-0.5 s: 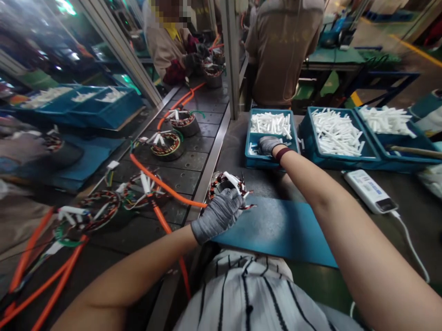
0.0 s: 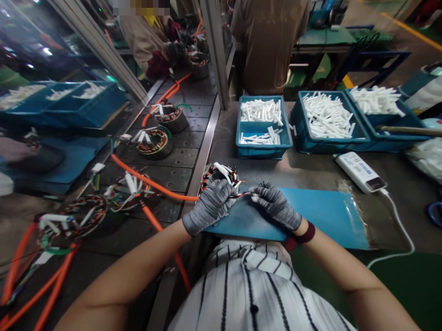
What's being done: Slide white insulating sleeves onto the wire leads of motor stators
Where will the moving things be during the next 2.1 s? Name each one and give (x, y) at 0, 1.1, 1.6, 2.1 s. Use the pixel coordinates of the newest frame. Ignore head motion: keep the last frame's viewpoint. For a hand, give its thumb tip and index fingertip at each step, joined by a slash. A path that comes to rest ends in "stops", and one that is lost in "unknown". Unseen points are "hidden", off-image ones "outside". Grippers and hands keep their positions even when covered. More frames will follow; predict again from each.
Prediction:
thin white insulating sleeve: (253, 193) (241, 205) (246, 205) (245, 203)
right hand: (253, 199)/(247, 193) (239, 207)/(241, 210) (258, 147)/(264, 152) (260, 133)/(259, 134)

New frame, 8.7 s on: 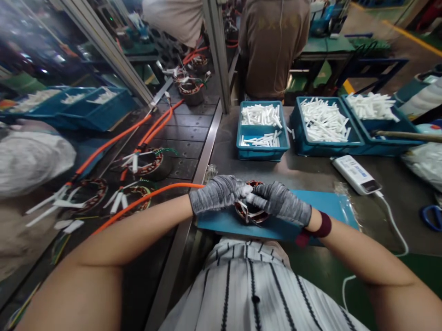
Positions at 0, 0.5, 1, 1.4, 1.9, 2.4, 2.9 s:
copper-wound motor stator with orange cable: (251, 202) (255, 202) (252, 201) (235, 183) (234, 174) stops
left hand: (247, 189)/(238, 198) (250, 195)/(247, 192) (234, 195)/(237, 189) (235, 202)/(241, 186) (240, 193)/(242, 188) (240, 195)/(243, 189) (243, 192)/(248, 183)
right hand: (249, 200)/(245, 199) (254, 199)/(247, 193) (260, 213)/(260, 190) (256, 198)/(259, 179) (251, 181)/(258, 187) (274, 122)/(277, 120) unknown

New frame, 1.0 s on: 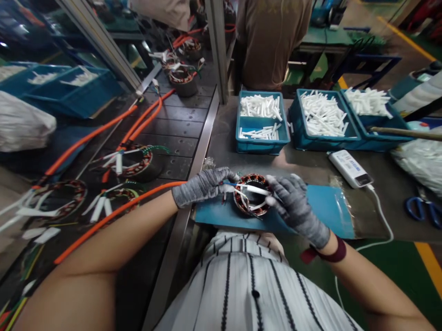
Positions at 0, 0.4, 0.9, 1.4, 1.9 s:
copper-wound motor stator with orange cable: (252, 195) (236, 177) (233, 167) stops
left hand: (234, 189)/(236, 182) (236, 196)/(241, 179) (239, 186)/(240, 182) (239, 189)/(242, 183) (242, 186)/(247, 177)
right hand: (261, 206)/(261, 183) (256, 191)/(260, 173) (252, 175)/(258, 180) (273, 115)/(277, 114) unknown

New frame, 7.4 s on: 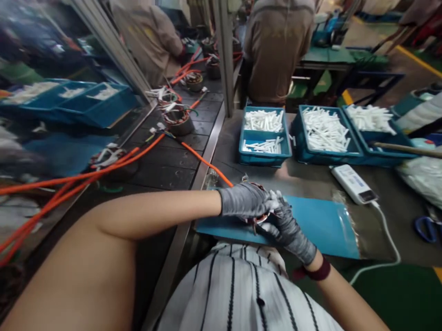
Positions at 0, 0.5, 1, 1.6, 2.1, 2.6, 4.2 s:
copper-wound motor stator with orange cable: (257, 206) (250, 210) (248, 210) (248, 210) (247, 210) (248, 207) (223, 186)
left hand: (270, 203)/(262, 205) (256, 193)/(247, 199) (245, 197)/(237, 204) (246, 203)/(244, 201) (247, 203)/(240, 198) (239, 204)/(235, 198) (236, 200)/(239, 195)
right hand: (262, 224)/(271, 198) (267, 206)/(256, 198) (252, 211)/(245, 207) (264, 208)/(253, 202) (255, 210)/(246, 194) (267, 226)/(271, 207) (263, 151)/(261, 145)

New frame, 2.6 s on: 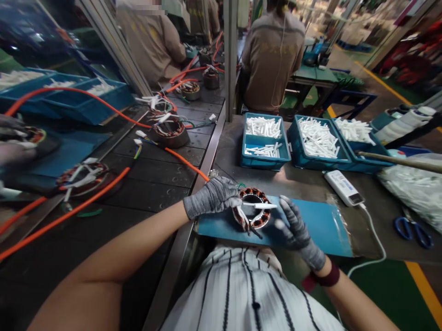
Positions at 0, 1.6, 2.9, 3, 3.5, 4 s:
copper-wound motor stator with orange cable: (251, 209) (226, 188) (228, 188) stops
thin white insulating sleeve: hidden (269, 145) (251, 205) (252, 204) (247, 205) (248, 209)
thin white insulating sleeve: hidden hidden (260, 190) (263, 189) (245, 194) (249, 201)
left hand: (243, 205)/(238, 199) (239, 202)/(242, 197) (244, 207)/(242, 199) (246, 208)/(241, 199) (234, 193)/(243, 191) (233, 192)/(239, 182)
right hand: (270, 227)/(275, 207) (266, 155)/(263, 150) (261, 189)/(261, 193) (261, 189)/(261, 191) (249, 198)/(247, 199) (255, 206)/(248, 199)

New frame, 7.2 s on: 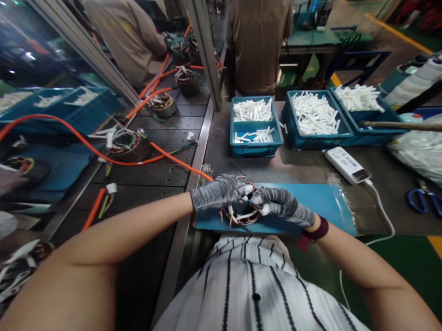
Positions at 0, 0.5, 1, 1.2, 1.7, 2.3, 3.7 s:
copper-wound motor stator with orange cable: (242, 204) (239, 202) (245, 202) (246, 201) (242, 201) (240, 200) (222, 187)
left hand: (246, 188)/(241, 192) (232, 187)/(224, 190) (237, 193)/(234, 194) (246, 198)/(244, 195) (229, 197)/(219, 193) (229, 193)/(216, 190) (238, 205)/(240, 201)
right hand: (261, 209)/(253, 202) (232, 202)/(230, 200) (252, 197)/(241, 185) (257, 196)/(248, 178) (233, 212)/(224, 195) (242, 203)/(231, 183) (243, 143)/(243, 140)

